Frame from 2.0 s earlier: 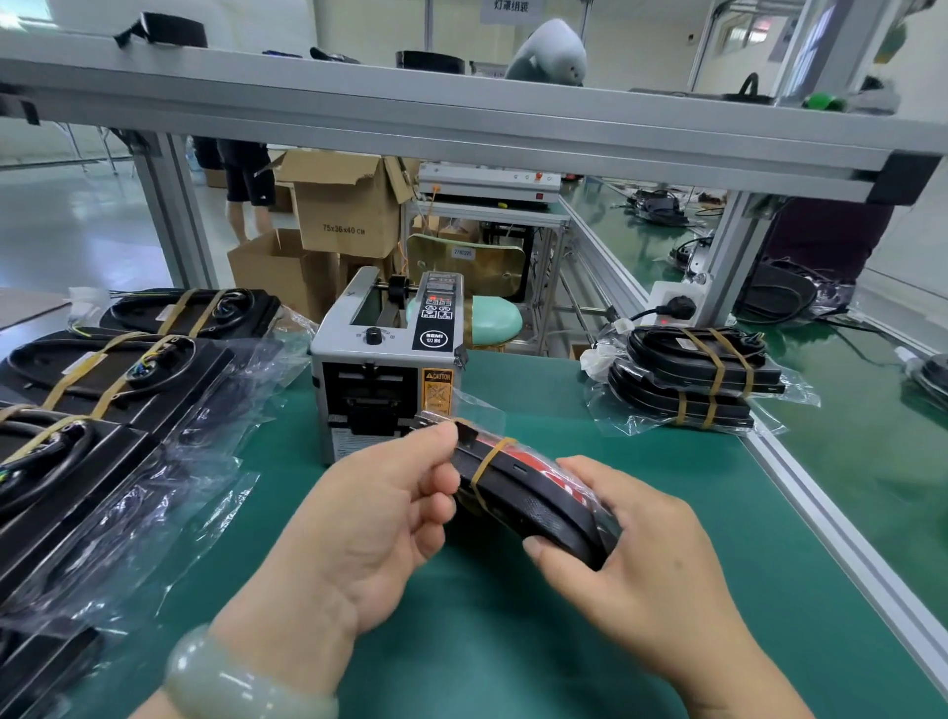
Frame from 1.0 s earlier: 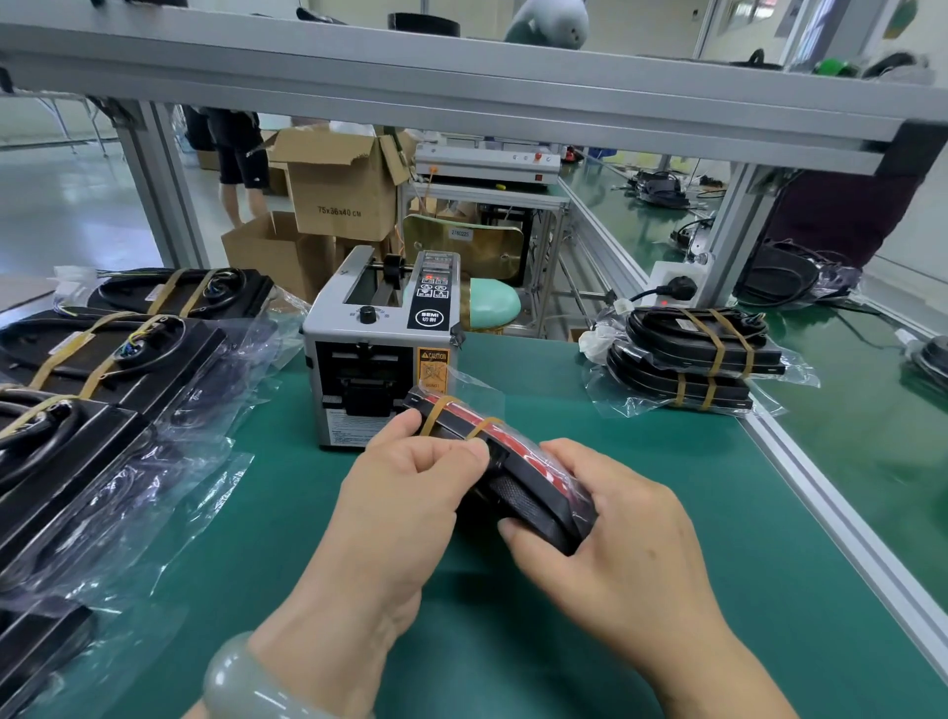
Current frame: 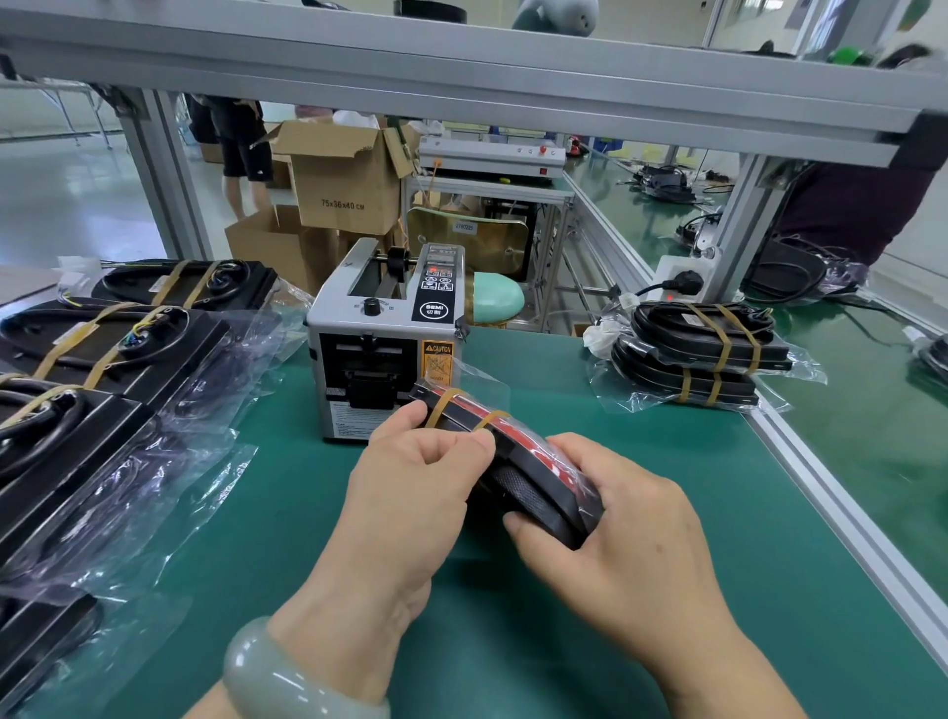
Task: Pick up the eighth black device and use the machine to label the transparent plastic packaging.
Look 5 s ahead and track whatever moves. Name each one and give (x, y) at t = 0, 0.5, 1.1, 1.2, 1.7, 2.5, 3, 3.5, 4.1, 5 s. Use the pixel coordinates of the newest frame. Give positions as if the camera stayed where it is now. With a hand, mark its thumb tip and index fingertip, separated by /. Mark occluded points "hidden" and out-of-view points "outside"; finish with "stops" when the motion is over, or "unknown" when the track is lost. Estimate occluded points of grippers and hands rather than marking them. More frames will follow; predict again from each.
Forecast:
black device in clear plastic with rubber bands: (508, 461) (506, 463) (511, 461) (514, 460) (527, 467) (518, 493) (576, 450) (551, 458) (548, 460) (542, 463)
left hand: (485, 428)/(506, 452) (490, 435)/(506, 474) (529, 432)/(454, 401) (508, 417)/(456, 397) (506, 495)/(535, 403) (513, 370)/(492, 402) (368, 376)/(374, 383) (365, 356)/(368, 366) (368, 359)/(371, 374) (480, 410)/(483, 411)
right hand: (510, 525)/(528, 478) (510, 528)/(524, 478) (516, 520)/(534, 481) (516, 523)/(532, 472) (540, 556)/(546, 434) (531, 532)/(617, 352) (554, 496)/(593, 401) (528, 513)/(557, 405) (529, 512)/(558, 411) (523, 514)/(550, 416)

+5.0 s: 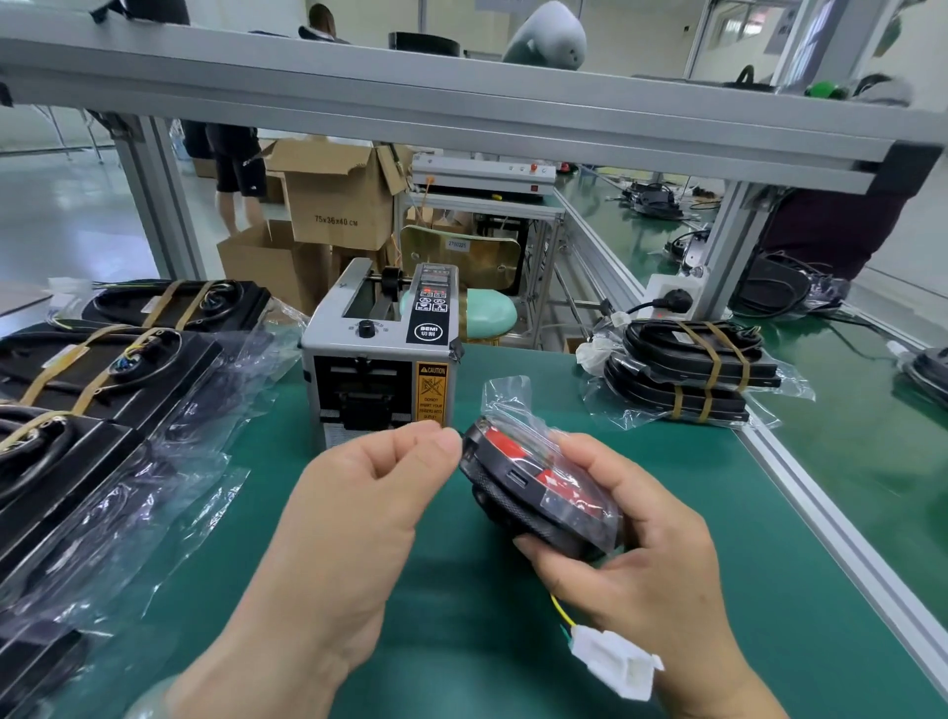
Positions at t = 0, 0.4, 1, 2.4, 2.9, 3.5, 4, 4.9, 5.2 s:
black device in clear plastic with rubber bands: (538, 489) (530, 493) (530, 495) (525, 479) (548, 491) (534, 525) stops
left hand: (477, 440)/(479, 439) (490, 473)/(511, 492) (490, 474)/(510, 496) (514, 435)/(487, 386) (344, 347)/(372, 352) (532, 455)/(547, 461) (357, 398)/(353, 410) (356, 387)/(353, 390) (432, 439)/(431, 460)
right hand: (519, 540)/(545, 443) (506, 545)/(534, 438) (508, 543)/(541, 429) (536, 565)/(609, 387) (548, 550)/(577, 459) (555, 589)/(527, 479) (538, 609)/(524, 510) (536, 613)/(523, 508) (529, 610)/(523, 504)

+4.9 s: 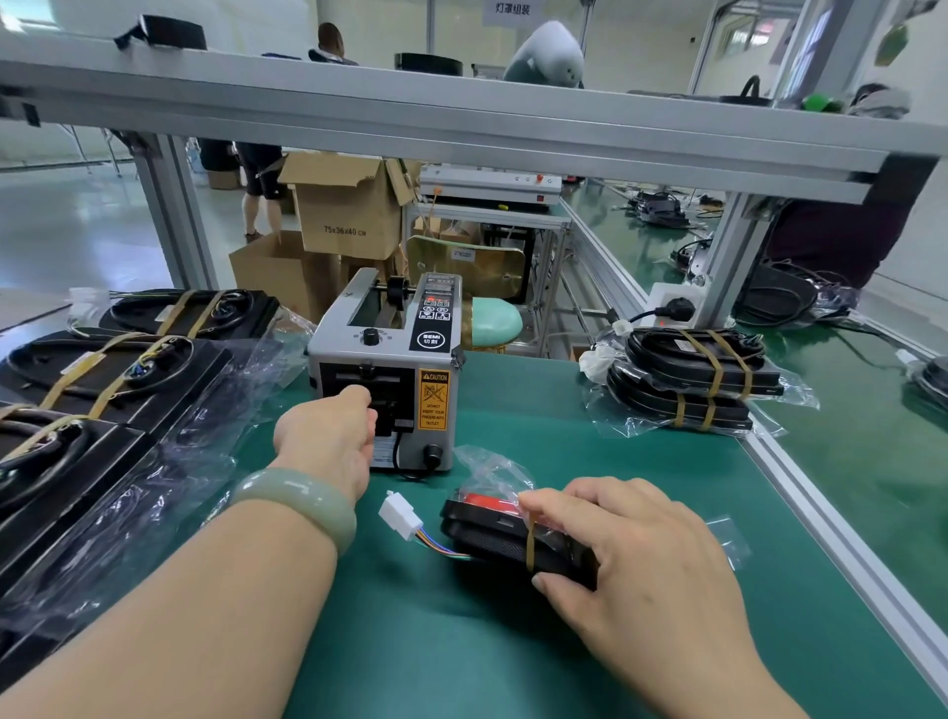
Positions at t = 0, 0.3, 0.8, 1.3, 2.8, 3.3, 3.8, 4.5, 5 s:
black device in clear plastic with rubber bands: (529, 537) (528, 530) (520, 532) (520, 533) (519, 532) (531, 523) (548, 534) (532, 523) (565, 507)
left hand: (361, 393)/(358, 396) (433, 443)/(432, 463) (481, 488)/(506, 503) (491, 502)/(513, 516) (491, 504)/(506, 537) (502, 473)/(513, 453) (529, 523)/(526, 479) (412, 399)/(441, 406) (365, 388)/(372, 400)
right hand: (534, 617)/(522, 511) (528, 613)/(522, 508) (516, 609)/(521, 513) (515, 608)/(524, 510) (521, 606)/(524, 510) (528, 579)/(531, 500) (540, 584)/(548, 447) (573, 567)/(579, 497) (545, 550)/(580, 474)

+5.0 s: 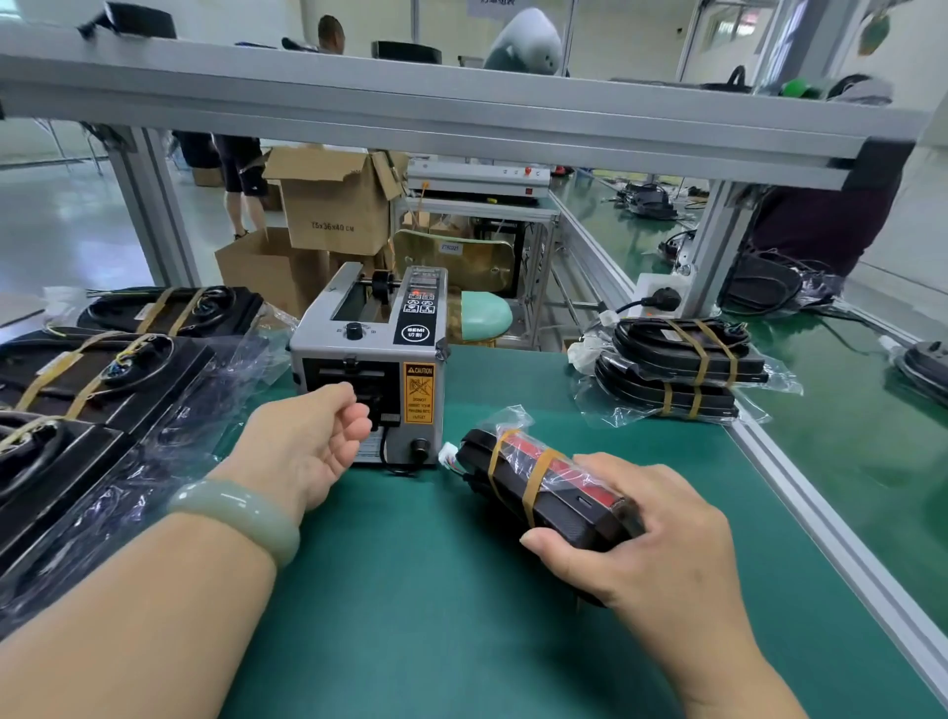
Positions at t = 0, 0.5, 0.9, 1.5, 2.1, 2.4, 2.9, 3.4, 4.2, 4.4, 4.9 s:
black device in clear plastic with rubber bands: (548, 497) (545, 497) (536, 498) (533, 492) (524, 494) (526, 493) (524, 494) (523, 494) (528, 494) (532, 494) (525, 508)
left hand: (350, 383)/(356, 395) (345, 391)/(352, 397) (352, 382)/(361, 390) (378, 391)/(381, 404) (526, 492)/(531, 548) (533, 499)/(540, 554) (535, 498)/(551, 542) (530, 504)/(543, 544) (520, 468)/(506, 476) (558, 481)/(509, 465) (459, 526)/(419, 383)
right hand: (528, 540)/(563, 464) (524, 535)/(553, 482) (516, 536)/(547, 484) (514, 539)/(544, 485) (483, 541)/(529, 503) (500, 534)/(531, 498) (491, 534)/(530, 499) (495, 537)/(534, 499) (496, 524)/(534, 492) (513, 518)/(540, 484) (581, 495)/(588, 443)

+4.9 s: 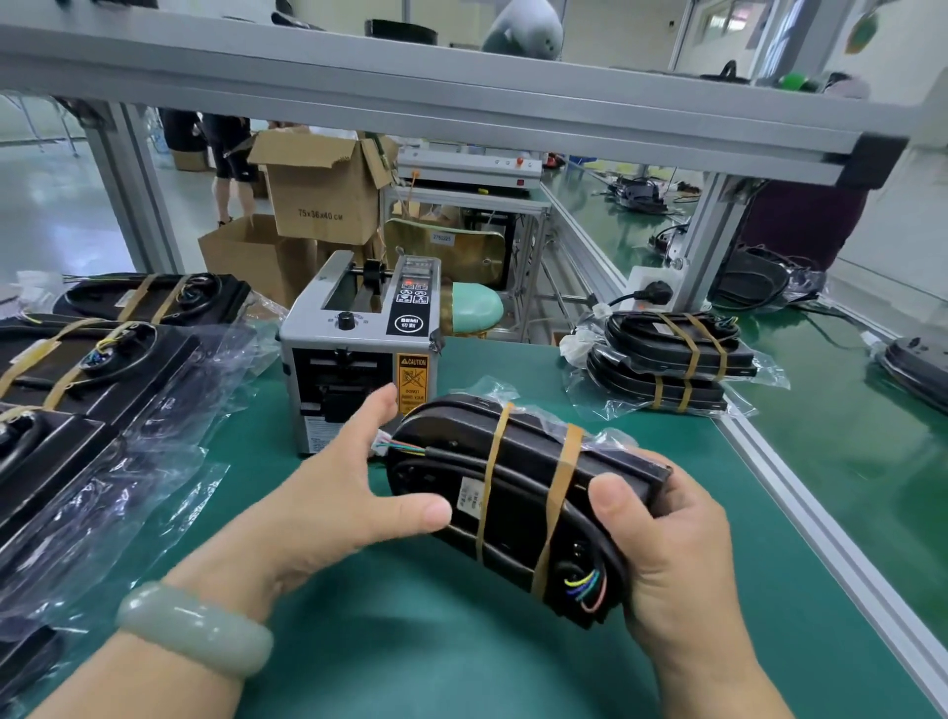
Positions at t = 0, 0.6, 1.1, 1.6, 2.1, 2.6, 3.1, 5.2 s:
black device in clear plastic with rubber bands: (521, 501) (440, 508) (429, 450) (495, 504) (476, 520) (492, 528) (557, 478) (106, 290)
left hand: (455, 519)/(413, 375) (376, 504)/(368, 442) (345, 445)/(353, 423) (368, 358)/(404, 385) (402, 420)/(409, 400) (416, 416)/(424, 461) (399, 437)/(394, 397) (15, 241)/(30, 280)
right hand: (579, 488)/(584, 436) (692, 430)/(717, 409) (590, 523)/(586, 454) (608, 518)/(563, 434) (598, 524)/(538, 449) (617, 522)/(561, 447) (667, 507)/(606, 432) (575, 480)/(538, 480)

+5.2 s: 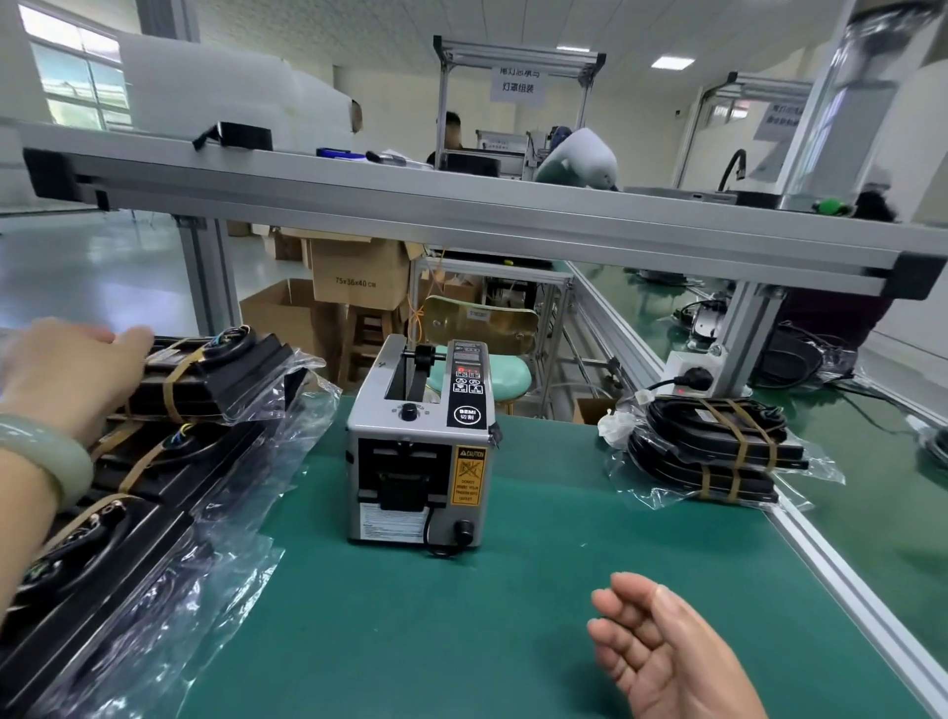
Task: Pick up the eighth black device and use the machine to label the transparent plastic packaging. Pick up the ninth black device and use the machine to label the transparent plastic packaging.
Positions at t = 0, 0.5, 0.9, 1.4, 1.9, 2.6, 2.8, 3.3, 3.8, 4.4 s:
black device in clear plastic with rubber bands: (193, 377) (246, 368) stops
black device in clear plastic with rubber bands: (721, 433) (721, 433) (721, 433) (721, 433) (700, 540) (623, 535) (621, 538) (615, 566) (605, 576) (602, 557)
left hand: (123, 334)/(126, 366) (471, 414)/(477, 414) (586, 647)/(587, 627) (575, 630)/(577, 602) (555, 502)/(558, 557) (593, 585)/(587, 502) (606, 547)/(587, 479) (579, 650)/(594, 534) (602, 685)/(627, 479) (393, 485)/(394, 491)
right hand: (640, 587)/(603, 587) (650, 598)/(609, 583) (655, 518)/(646, 513) (679, 443)/(656, 446) (722, 537)/(710, 563) (640, 579)/(646, 494) (626, 593)/(643, 499) (601, 578)/(635, 425) (597, 665)/(619, 520) (585, 627)/(628, 527)

